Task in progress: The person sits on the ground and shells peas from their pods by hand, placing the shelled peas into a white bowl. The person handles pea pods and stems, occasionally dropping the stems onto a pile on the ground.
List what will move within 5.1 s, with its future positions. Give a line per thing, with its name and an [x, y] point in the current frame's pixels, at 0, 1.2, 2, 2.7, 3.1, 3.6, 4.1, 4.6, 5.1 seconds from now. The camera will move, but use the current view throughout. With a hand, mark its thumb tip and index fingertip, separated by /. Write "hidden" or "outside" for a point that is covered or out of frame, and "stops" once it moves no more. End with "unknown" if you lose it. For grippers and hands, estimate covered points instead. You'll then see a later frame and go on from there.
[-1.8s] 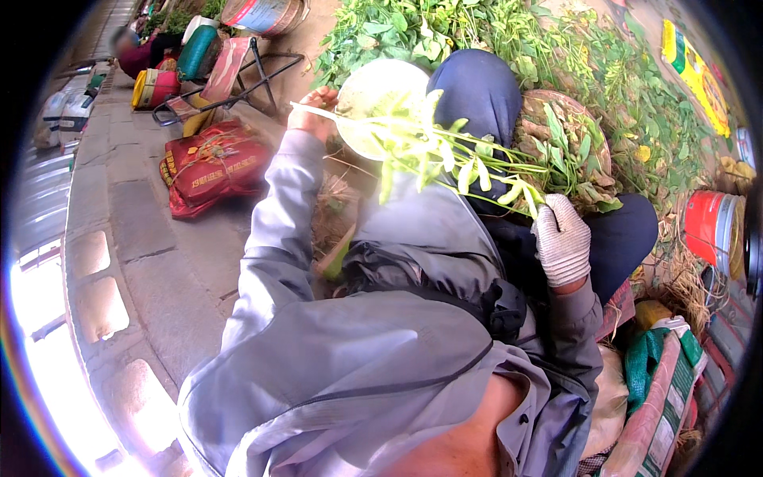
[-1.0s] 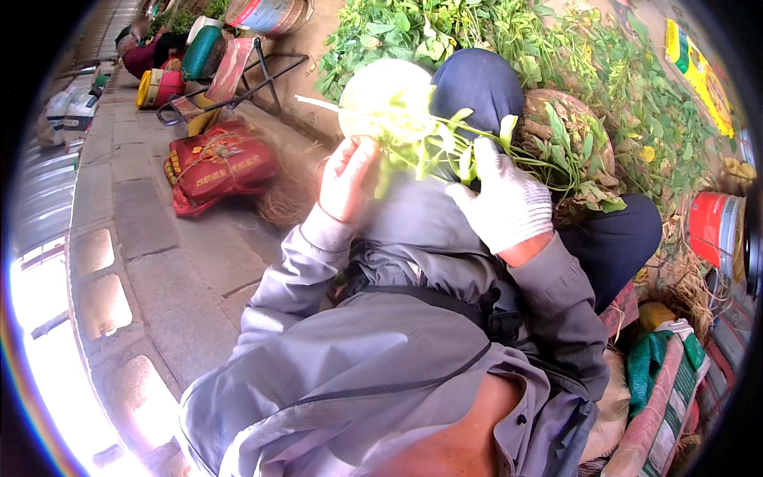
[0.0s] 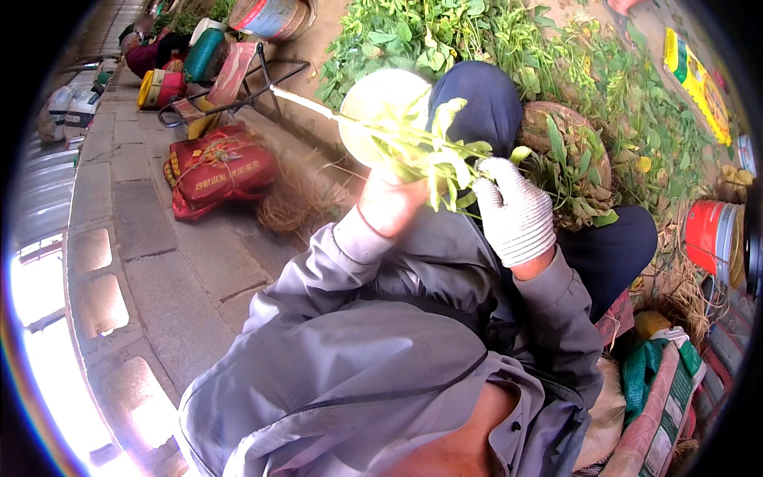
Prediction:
green bean stalk with pods: [411, 145] [413, 168] [422, 70] [464, 21] outside hidden hidden hidden hidden
left hand: [442, 178]/[446, 150] [388, 124]/[403, 112] [448, 102]/[463, 91] [458, 25]/[467, 22] outside [400, 35]/[395, 32] [497, 80]/[498, 62] [518, 108]/[528, 92] [520, 111]/[533, 99]
right hand: [482, 181]/[486, 166] [475, 220]/[484, 189] [471, 209]/[491, 205] [505, 200]/[516, 172] [526, 205]/[530, 184] [531, 220]/[533, 198] [608, 201]/[610, 192] [643, 175]/[644, 176] [599, 162]/[605, 160]

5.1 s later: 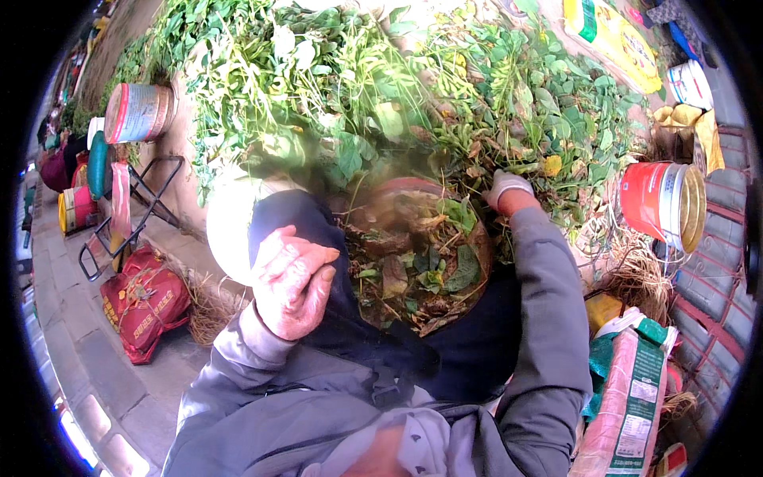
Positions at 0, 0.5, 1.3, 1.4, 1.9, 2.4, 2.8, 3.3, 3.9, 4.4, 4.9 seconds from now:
branching green bean stalk with pods: [471, 143] [480, 149] [597, 250] [662, 273] [334, 317] [312, 314] [319, 305] [300, 298] [320, 311] [331, 307] [337, 306]
left hand: [325, 268]/[332, 253] [326, 265]/[334, 254] [370, 310]/[379, 279] [379, 337]/[398, 295] [307, 331]/[322, 309] [277, 321]/[280, 297] [270, 313]/[277, 287] [248, 311]/[260, 299] [354, 366]/[361, 344] [360, 363]/[368, 352] [361, 369]/[369, 358]
right hand: [491, 193]/[501, 183] [518, 177]/[519, 173] [652, 324]/[663, 303] [674, 376]/[694, 351] [446, 348]/[443, 333] [437, 358]/[440, 348] [379, 335]/[387, 301] [345, 346]/[348, 345] [343, 367]/[339, 347] [360, 364]/[368, 351] [368, 364]/[371, 344]

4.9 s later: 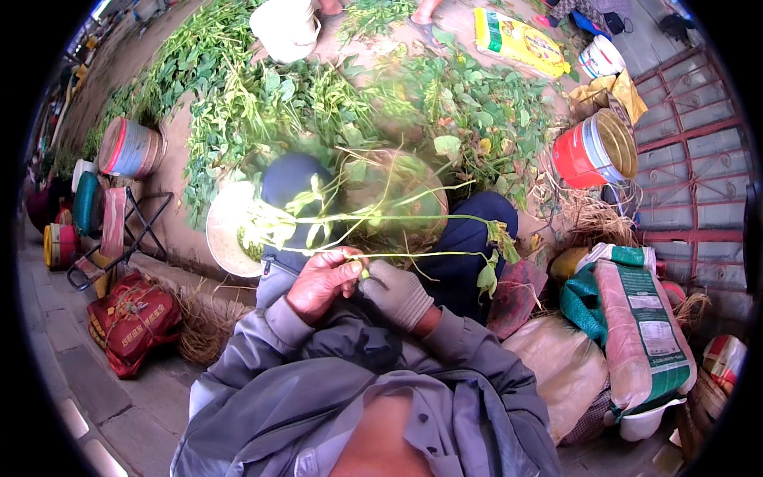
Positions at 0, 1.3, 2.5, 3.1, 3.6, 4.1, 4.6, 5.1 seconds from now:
left hand: [360, 266]/[365, 262] [366, 279]/[367, 270] [355, 270]/[365, 260] [345, 253]/[361, 262] [361, 266]/[368, 261] [365, 268]/[369, 266] [373, 279]/[375, 276] [364, 279]/[375, 273]
right hand: [365, 282]/[364, 268] [367, 284]/[365, 290] [364, 276]/[372, 276] [384, 263]/[385, 256] [376, 278]/[382, 265] [374, 290]/[366, 274] [372, 289]/[364, 276] [372, 279]/[370, 268]

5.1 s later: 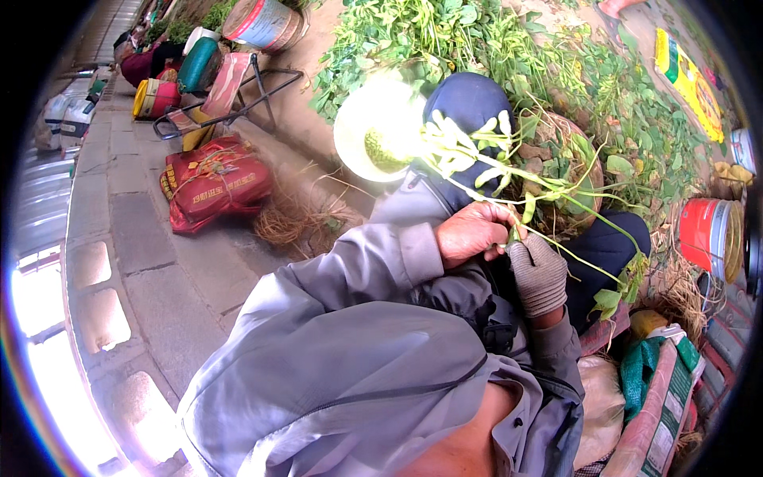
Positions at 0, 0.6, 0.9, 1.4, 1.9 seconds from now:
left hand: [511, 240]/[526, 239] [469, 205]/[477, 191] [491, 209]/[499, 211] [501, 220]/[502, 220] [498, 226]/[503, 223]
right hand: [516, 244]/[518, 231] [531, 242]/[531, 241] [534, 242]/[535, 237] [496, 239]/[504, 232] [501, 249]/[494, 244]

